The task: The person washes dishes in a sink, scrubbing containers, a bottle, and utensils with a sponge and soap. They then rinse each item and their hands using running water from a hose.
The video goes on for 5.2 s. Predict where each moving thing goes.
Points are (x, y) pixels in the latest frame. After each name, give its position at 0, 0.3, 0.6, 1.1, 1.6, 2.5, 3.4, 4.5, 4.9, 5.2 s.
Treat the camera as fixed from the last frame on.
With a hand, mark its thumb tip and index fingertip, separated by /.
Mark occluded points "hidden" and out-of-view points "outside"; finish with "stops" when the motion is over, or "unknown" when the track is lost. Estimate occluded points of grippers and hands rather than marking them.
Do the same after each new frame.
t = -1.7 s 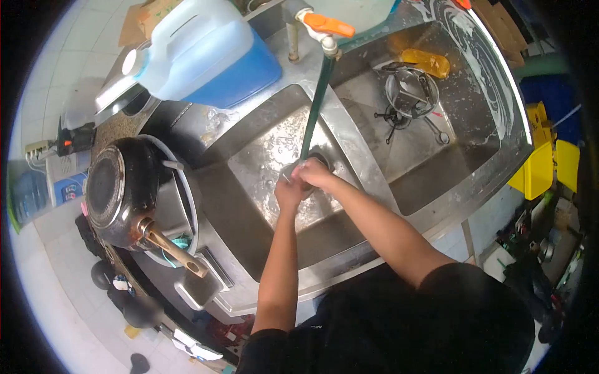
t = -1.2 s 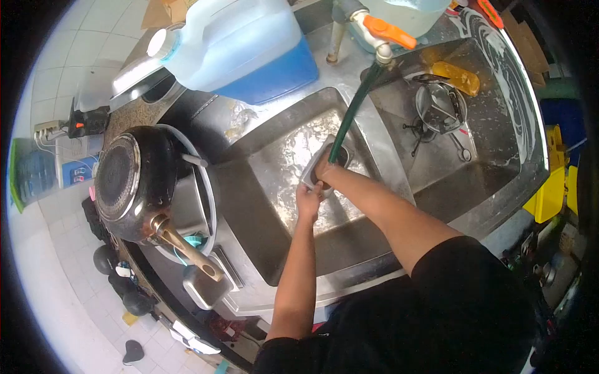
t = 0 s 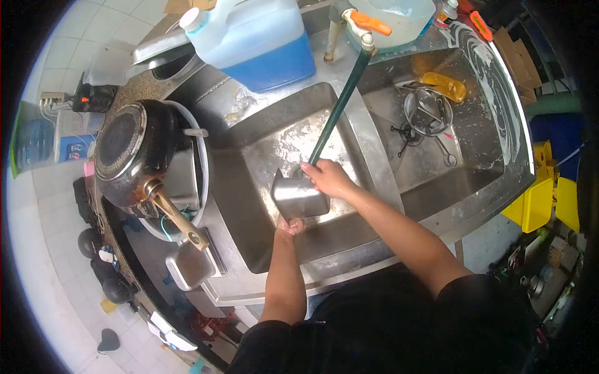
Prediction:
rectangular steel container: (300, 196) (305, 202) (305, 183) (309, 168) (306, 162) (317, 179) (309, 171) (209, 295) (172, 281) (188, 266)
left hand: (291, 200)/(297, 202) (294, 199)/(300, 202) (300, 179)/(299, 180) (305, 170)/(305, 164) (299, 171)/(299, 165) (300, 186)/(309, 184) (305, 176)/(303, 173) (221, 319)/(195, 320) (184, 287)/(166, 293) (197, 274)/(180, 277)
right hand: (302, 166)/(312, 179) (294, 163)/(306, 175) (296, 172)/(304, 182) (307, 175)/(310, 170) (304, 180)/(308, 176) (301, 175)/(304, 181) (307, 167)/(306, 167) (230, 264)/(236, 272) (331, 232)/(335, 229) (430, 133)/(437, 125)

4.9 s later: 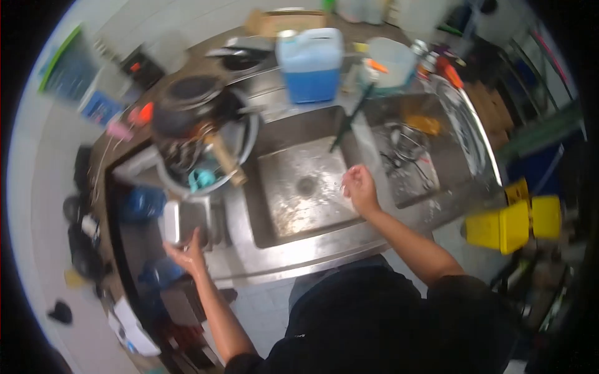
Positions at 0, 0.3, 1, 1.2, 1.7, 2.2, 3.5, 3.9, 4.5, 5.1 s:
rectangular steel container: (184, 223) (203, 218) stops
rectangular steel container: (408, 140) (408, 140) (384, 162) (311, 191) (323, 173) (320, 178) (320, 163) (320, 179) (320, 164) (327, 155)
left hand: (196, 230)/(172, 235) (209, 228)/(187, 231) (352, 152)/(351, 154) (291, 181)/(306, 178) (316, 160)/(319, 167) (314, 167)/(316, 169) (325, 171)/(326, 171) (305, 173)/(312, 176) (328, 180)/(326, 177) (331, 168)/(330, 168)
right hand: (346, 177)/(349, 175) (409, 145)/(415, 139) (410, 136)/(405, 140) (338, 162)/(340, 161) (330, 153)/(335, 152) (322, 153)/(324, 152) (330, 147)/(335, 145) (328, 153)/(332, 151) (326, 155)/(330, 153) (388, 140)/(393, 135)

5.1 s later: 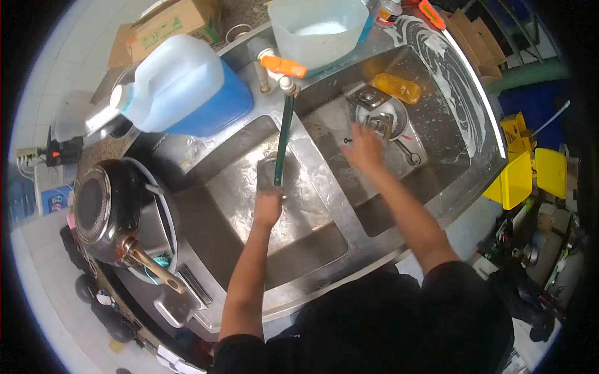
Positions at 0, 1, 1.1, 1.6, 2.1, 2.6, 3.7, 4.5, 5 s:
rectangular steel container: (272, 176) (168, 332) (166, 323) (176, 305) stops
rectangular steel lid: (378, 126) (278, 202) (235, 261) (260, 263) (270, 194) (283, 188) (263, 190) (261, 207) (269, 199)
rectangular steel lid: (370, 96) (370, 96) (370, 96) (370, 96) (370, 96) (370, 96) (304, 215) (277, 201) (275, 198)
left hand: (280, 196)/(280, 193) (168, 342)/(166, 335) (167, 333)/(164, 328) (198, 321)/(200, 321) (256, 199)/(255, 195) (285, 180)/(283, 173) (273, 209)/(271, 194) (265, 212)/(269, 214) (280, 200)/(273, 197)
right hand: (346, 143)/(353, 133) (292, 235)/(299, 230) (243, 287)/(252, 283) (255, 267)/(261, 263) (266, 169)/(269, 166) (338, 151)/(339, 142) (309, 227)/(306, 213) (271, 215)/(270, 206) (263, 194)/(266, 189)

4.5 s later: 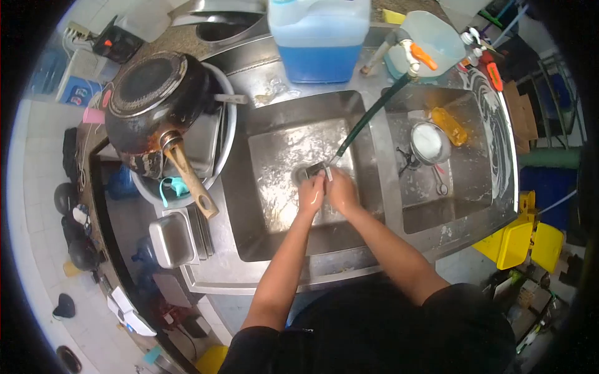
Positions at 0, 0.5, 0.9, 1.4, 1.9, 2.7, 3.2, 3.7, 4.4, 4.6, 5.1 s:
rectangular steel lid: (313, 173) (325, 168) (336, 169) (272, 218) (137, 246) (170, 192) (163, 196) stops
rectangular steel lid: (328, 174) (326, 171) (336, 172) (274, 221) (148, 241) (182, 192) (170, 205) stops
round steel bowl: (430, 142) (430, 142) (430, 142) (430, 140) (436, 155) (321, 199) (320, 164) (330, 168) (341, 175) (337, 165) (334, 171)
pink plastic rice paddle: hidden hidden hidden hidden hidden (415, 159) (415, 159) (415, 159) (415, 159) (416, 156) (428, 155)
left hand: (320, 176)/(319, 181) (335, 172)/(329, 167) (332, 172)/(328, 172) (265, 237)/(255, 237) (119, 254)/(101, 246) (145, 191)/(141, 192) (233, 224)/(239, 226) (325, 158)/(326, 155) (336, 165)/(329, 162) (329, 161)/(327, 144) (324, 172)/(322, 166)
right hand: (326, 181)/(327, 172) (327, 157)/(329, 155) (364, 171)/(364, 170) (430, 160)/(432, 155) (464, 155)/(458, 151) (327, 190)/(332, 184) (344, 149)/(337, 158) (326, 174)/(329, 178) (400, 148)/(401, 151) (419, 159)/(426, 153) (438, 169)/(438, 164)

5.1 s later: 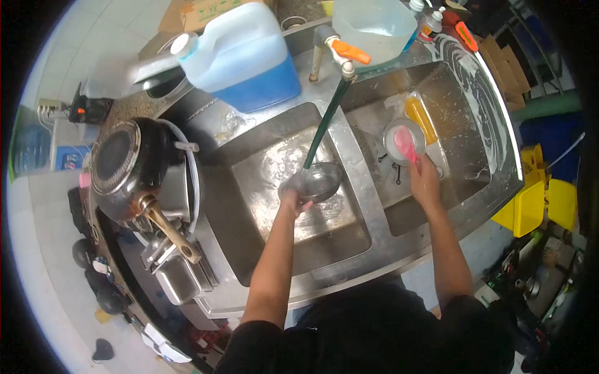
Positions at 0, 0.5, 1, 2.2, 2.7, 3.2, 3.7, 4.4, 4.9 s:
round steel bowl: (314, 183) (295, 170) (249, 208) (148, 266) (160, 263) (161, 261) (161, 261) (173, 322) (294, 196)
pink plastic rice paddle: (406, 147) (341, 199) (304, 167) (307, 168) (311, 176) (312, 165) (263, 201) (191, 196) (191, 196)
left hand: (302, 189)/(301, 182) (292, 188)/(272, 175) (251, 234)/(240, 215) (144, 293)/(146, 278) (163, 292)/(133, 269) (211, 306)/(189, 307) (204, 276)/(196, 277) (184, 358)/(183, 349) (284, 183)/(287, 186)
right hand: (414, 164)/(415, 157) (353, 218)/(351, 211) (294, 155)/(292, 167) (299, 173)/(296, 158) (298, 169)/(296, 167) (305, 158)/(306, 160) (253, 206)/(245, 191) (193, 194)/(203, 192) (287, 175)/(288, 172)

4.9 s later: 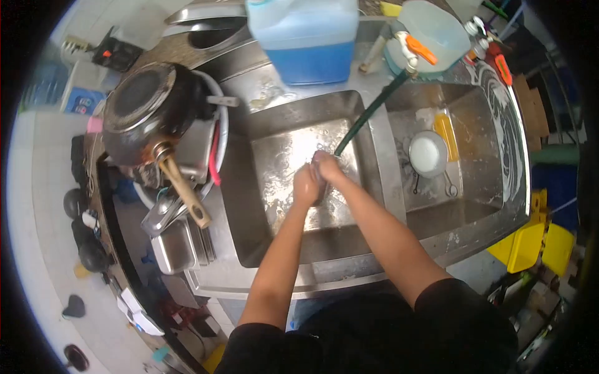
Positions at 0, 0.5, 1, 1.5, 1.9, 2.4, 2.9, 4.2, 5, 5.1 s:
round steel bowl: (316, 182) (320, 182) (312, 177) (268, 242) (171, 264) (180, 243) (179, 251) stops
round metal bowl: (428, 153) (428, 153) (428, 153) (428, 153) (428, 153) (428, 153) (429, 155) (335, 170) (319, 170) (322, 172)
left hand: (312, 165)/(312, 169) (322, 163)/(321, 174) (300, 160)/(307, 167) (231, 260)/(242, 254) (145, 280)/(145, 273) (153, 256)/(154, 249) (234, 287)/(231, 287) (349, 165)/(351, 152) (309, 180)/(298, 156) (314, 183)/(302, 158)
right hand: (313, 159)/(313, 157) (326, 162)/(323, 163) (308, 161)/(313, 151) (273, 203)/(271, 208) (157, 265)/(170, 238) (284, 250)/(285, 239) (420, 175)/(420, 173) (363, 163)/(355, 169) (316, 179)/(319, 185) (323, 162)/(325, 163)

